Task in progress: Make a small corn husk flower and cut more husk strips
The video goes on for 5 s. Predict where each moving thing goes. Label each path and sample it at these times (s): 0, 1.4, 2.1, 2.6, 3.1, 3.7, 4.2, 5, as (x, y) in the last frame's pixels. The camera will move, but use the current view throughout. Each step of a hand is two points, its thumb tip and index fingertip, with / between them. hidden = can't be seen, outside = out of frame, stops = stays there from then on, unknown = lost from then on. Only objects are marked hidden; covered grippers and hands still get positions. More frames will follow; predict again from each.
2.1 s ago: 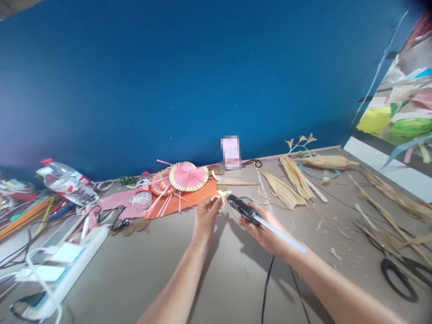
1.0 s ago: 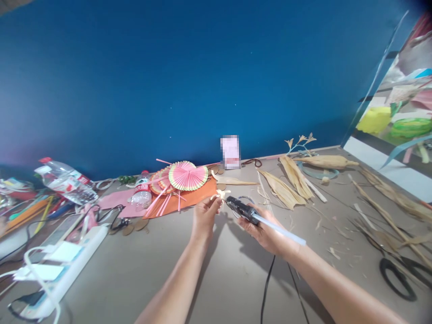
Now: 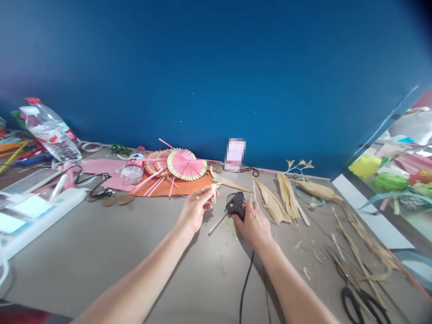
small corn husk flower: (215, 188) (229, 205) (230, 209) (231, 210) (231, 211) (230, 203) (227, 199) (226, 206)
left hand: (214, 190)/(214, 198) (227, 208)/(232, 210) (227, 211)/(232, 213) (229, 212)/(234, 215) (228, 214)/(233, 216) (228, 206)/(230, 216) (225, 203)/(227, 203) (230, 214)/(233, 213)
right hand: (237, 215)/(242, 206) (234, 209)/(234, 211) (232, 211)/(233, 213) (234, 211)/(235, 213) (233, 213)/(235, 215) (232, 206)/(233, 213) (229, 209)/(230, 207) (233, 215)/(230, 214)

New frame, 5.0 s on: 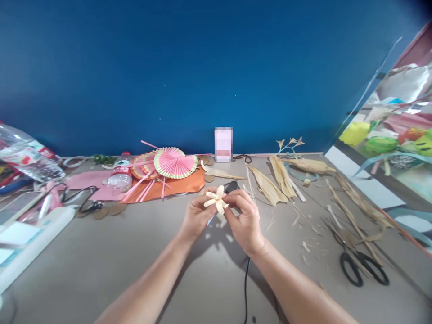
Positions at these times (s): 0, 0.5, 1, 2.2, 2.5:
right hand: (226, 206)/(222, 206) (228, 209)/(224, 206) (227, 205)/(227, 206) (231, 201)/(233, 206) (238, 196)/(242, 203)

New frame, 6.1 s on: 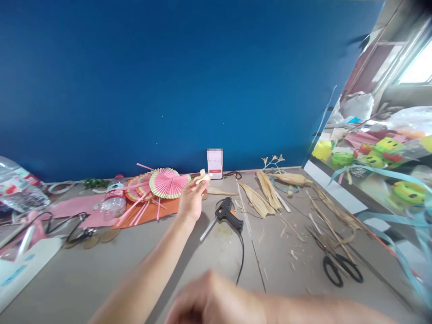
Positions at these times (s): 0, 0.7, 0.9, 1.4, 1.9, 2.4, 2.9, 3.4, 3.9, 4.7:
small corn husk flower: (204, 176) (220, 183) (223, 186) (233, 189) (221, 172) (221, 173) (224, 179) (230, 184) (231, 185) (230, 181)
left hand: (207, 180)/(209, 179) (222, 187)/(224, 186) (226, 189)/(228, 190) (229, 187)/(237, 187) (222, 176)/(228, 176) (223, 178)/(227, 178) (225, 180)/(226, 181) (227, 185)/(231, 188) (230, 188)/(233, 191) (230, 183)/(232, 184)
right hand: (184, 279)/(177, 286) (224, 191)/(222, 191) (228, 193)/(226, 192) (231, 190)/(231, 191) (225, 181)/(223, 181) (226, 179)/(227, 183) (230, 181)/(230, 182) (233, 185)/(232, 189) (235, 188)/(235, 191) (233, 185)/(234, 185)

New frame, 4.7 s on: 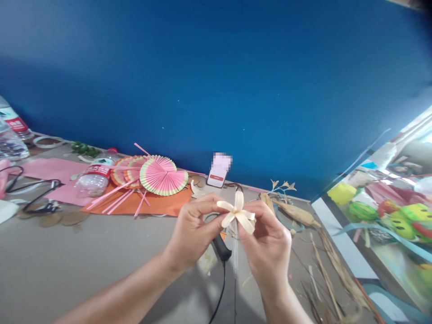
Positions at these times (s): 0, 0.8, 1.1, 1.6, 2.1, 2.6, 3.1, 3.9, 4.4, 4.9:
small corn husk flower: (237, 212) (232, 215) (226, 215) (223, 221) (215, 190) (225, 210) (221, 231) (193, 218) (203, 200) (228, 219)
left hand: (237, 217)/(239, 218) (229, 214)/(233, 220) (229, 218)/(226, 223) (229, 225)/(225, 227) (220, 197)/(219, 197) (228, 217)/(227, 219) (224, 250)/(228, 246) (188, 221)/(192, 221) (199, 207)/(200, 206) (231, 230)/(230, 236)
right hand: (239, 218)/(240, 220) (236, 219)/(241, 216) (233, 220)/(239, 217) (231, 225)/(235, 228) (262, 194)/(261, 193) (227, 228)/(222, 221) (226, 251)/(221, 251) (227, 273)/(222, 269) (242, 281)/(238, 280) (247, 266)/(242, 263)

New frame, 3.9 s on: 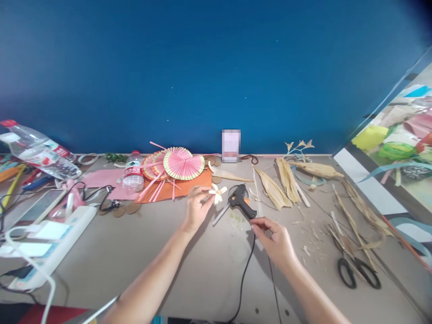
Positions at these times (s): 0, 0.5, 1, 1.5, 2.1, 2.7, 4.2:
small corn husk flower: (217, 193) (222, 177) (247, 188) (245, 193) (258, 200) hidden (255, 197)
broad dried corn husk: (273, 189) (273, 189) (273, 189) (273, 189) (286, 188) (300, 204) (300, 204)
left hand: (214, 196)/(217, 195) (220, 183)/(221, 182) (251, 196)/(251, 200) (250, 205)/(249, 207) (260, 212)/(260, 211) (278, 188)/(274, 186) (205, 185)/(201, 179)
right hand: (255, 227)/(251, 225) (269, 231)/(265, 230) (271, 220)/(266, 219) (264, 208)/(263, 202) (295, 203)/(288, 197) (297, 216)/(292, 212) (293, 205)/(290, 205)

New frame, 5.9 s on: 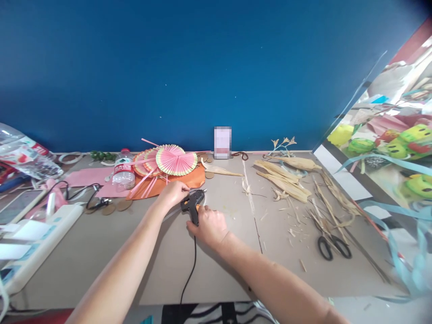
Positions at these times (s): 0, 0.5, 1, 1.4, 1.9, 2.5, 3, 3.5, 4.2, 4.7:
tapered pale corn husk: (219, 169) (219, 169) (216, 167) (241, 171) (238, 188) (246, 178) (236, 187) (214, 180) (220, 180) (222, 183)
left hand: (189, 193)/(191, 196) (199, 191)/(197, 195) (216, 185)/(217, 174) (238, 177)/(236, 184) (234, 181)/(236, 184) (253, 195)/(249, 194) (242, 195)/(240, 201) (231, 187)/(235, 200) (229, 188)/(228, 199) (228, 187)/(235, 189)
right hand: (190, 223)/(200, 214) (222, 188)/(224, 187) (229, 173)/(228, 173) (274, 161)/(274, 157) (243, 195)/(243, 203) (250, 189)/(251, 195) (245, 196)/(244, 197) (242, 206)/(236, 206) (237, 211)/(246, 216) (240, 202)/(228, 213)

